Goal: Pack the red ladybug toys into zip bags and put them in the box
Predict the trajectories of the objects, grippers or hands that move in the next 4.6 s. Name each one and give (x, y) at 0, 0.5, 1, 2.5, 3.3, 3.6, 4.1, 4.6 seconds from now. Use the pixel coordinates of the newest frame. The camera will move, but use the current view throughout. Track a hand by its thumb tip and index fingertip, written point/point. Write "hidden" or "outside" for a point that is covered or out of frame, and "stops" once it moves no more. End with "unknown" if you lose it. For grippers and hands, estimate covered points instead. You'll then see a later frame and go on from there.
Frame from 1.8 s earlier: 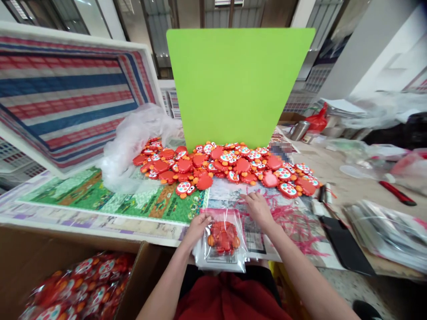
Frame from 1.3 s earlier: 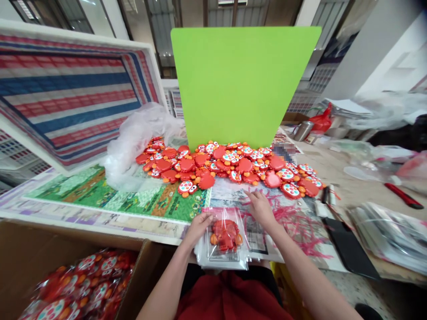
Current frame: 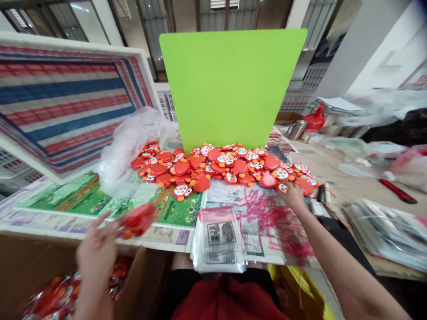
red ladybug toy: (284, 188) (281, 191) hidden (220, 224) (216, 243) (218, 245) (224, 241) (223, 238)
left hand: (139, 217)/(131, 208) (209, 220)/(213, 214) (221, 234)/(221, 222) (218, 222)/(220, 222) (209, 219)/(211, 220) (211, 220)/(217, 220) (214, 220)/(217, 220) (213, 221)/(212, 224)

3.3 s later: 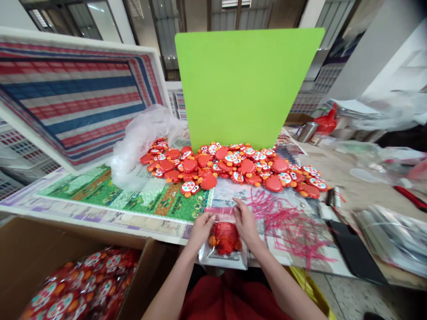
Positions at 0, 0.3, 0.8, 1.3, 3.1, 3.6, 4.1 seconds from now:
red ladybug toy: (273, 183) (273, 183) (273, 183) (273, 183) (271, 187) (266, 187) (258, 187)
clear zip bag: hidden hidden hidden hidden (227, 237) (237, 239) (235, 238)
left hand: (216, 215)/(217, 216) (217, 217)/(223, 217) (220, 217)/(223, 218) (219, 218)/(218, 221) (218, 223)/(218, 211) (230, 220)/(226, 218) (230, 219)/(227, 211)
right hand: (235, 209)/(231, 199) (220, 213)/(212, 203) (252, 201)/(249, 195) (293, 196)/(286, 188) (267, 186)/(282, 183) unknown

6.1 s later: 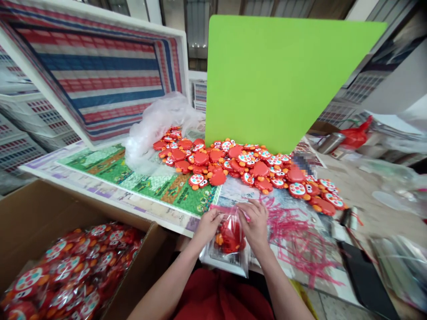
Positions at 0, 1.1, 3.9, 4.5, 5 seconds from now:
red ladybug toy: (218, 179) (218, 179) (271, 185) (261, 210) (262, 210)
left hand: (223, 215)/(227, 215) (220, 216)/(221, 215) (224, 238)/(228, 236) (230, 215)/(230, 211) (231, 211)/(230, 211)
right hand: (240, 210)/(234, 206) (278, 197)/(274, 192) (270, 185)/(271, 182) (269, 206)/(268, 200) (270, 206)/(269, 201)

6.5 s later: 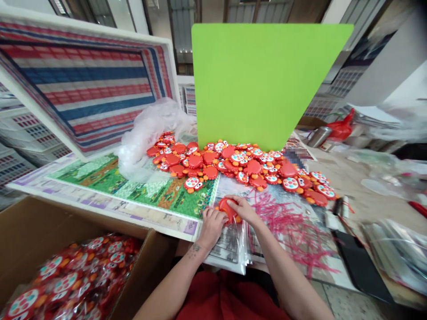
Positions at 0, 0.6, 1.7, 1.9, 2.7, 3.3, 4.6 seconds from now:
red ladybug toy: (228, 211) (229, 220) (225, 235) (225, 232) (225, 231) (229, 229) hidden
clear zip bag: (227, 238) (226, 237) (224, 234) (225, 231) (225, 229) (227, 230) hidden
red ladybug toy: (193, 183) (193, 183) (193, 183) (193, 183) (193, 183) (193, 183) (205, 189)
left hand: (226, 218)/(226, 217) (226, 218)/(227, 218) (218, 213)/(224, 217) (217, 213)/(223, 213) (219, 213)/(216, 214) (210, 211)/(209, 217) (223, 265)/(230, 236)
right hand: (227, 202)/(224, 200) (240, 213)/(234, 206) (222, 207)/(214, 201) (246, 197)/(242, 195) (238, 213)/(236, 210) (243, 211)/(242, 213) (206, 196)/(204, 186)

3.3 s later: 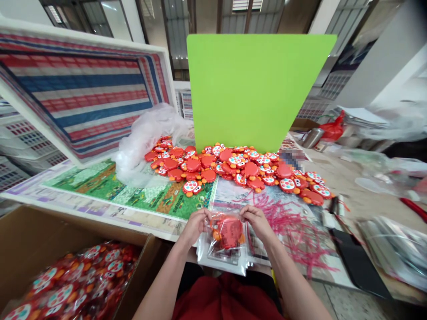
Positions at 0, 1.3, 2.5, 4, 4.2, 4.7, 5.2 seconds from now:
red ladybug toy: (192, 187) (203, 192) (238, 201) (224, 231) (225, 231) (227, 234) (226, 229)
clear zip bag: hidden (224, 237) (225, 238) (224, 231) (224, 230) (226, 232) (225, 228)
left hand: (209, 214)/(208, 220) (224, 269)/(230, 239) (226, 216)/(226, 212) (215, 209)/(210, 200) (217, 212)/(218, 214) (219, 215)/(226, 212) (216, 214)/(218, 214)
right hand: (241, 213)/(241, 215) (205, 200)/(202, 189) (241, 198)/(241, 191) (237, 206)/(233, 199) (232, 206)/(229, 196) (223, 206)/(216, 194) (276, 197)/(274, 196)

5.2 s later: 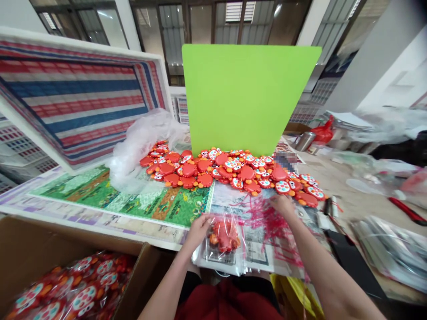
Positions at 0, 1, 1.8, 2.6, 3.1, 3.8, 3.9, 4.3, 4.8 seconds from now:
red ladybug toy: (224, 235) (228, 233) (95, 238) hidden hidden hidden hidden hidden hidden
clear zip bag: (223, 234) (225, 234) (94, 238) hidden hidden hidden hidden hidden hidden
bunch of pink plastic strips: (277, 224) (277, 224) (277, 224) (298, 229) (297, 233) (313, 236) (318, 237) (353, 292) (334, 275)
left hand: (214, 219)/(215, 219) (209, 216)/(207, 222) (145, 209)/(139, 197) (287, 221)/(266, 205) (282, 239)/(278, 224) (298, 221)/(289, 228) (305, 220)/(292, 229) (296, 244)/(291, 255) (257, 196)/(257, 202)
right hand: (272, 201)/(271, 199) (242, 216)/(239, 217) (265, 207)/(264, 206) (292, 259)/(302, 228) (282, 244)/(279, 221) (294, 220)/(289, 221) (303, 214)/(294, 214) (367, 264)/(353, 275) unknown

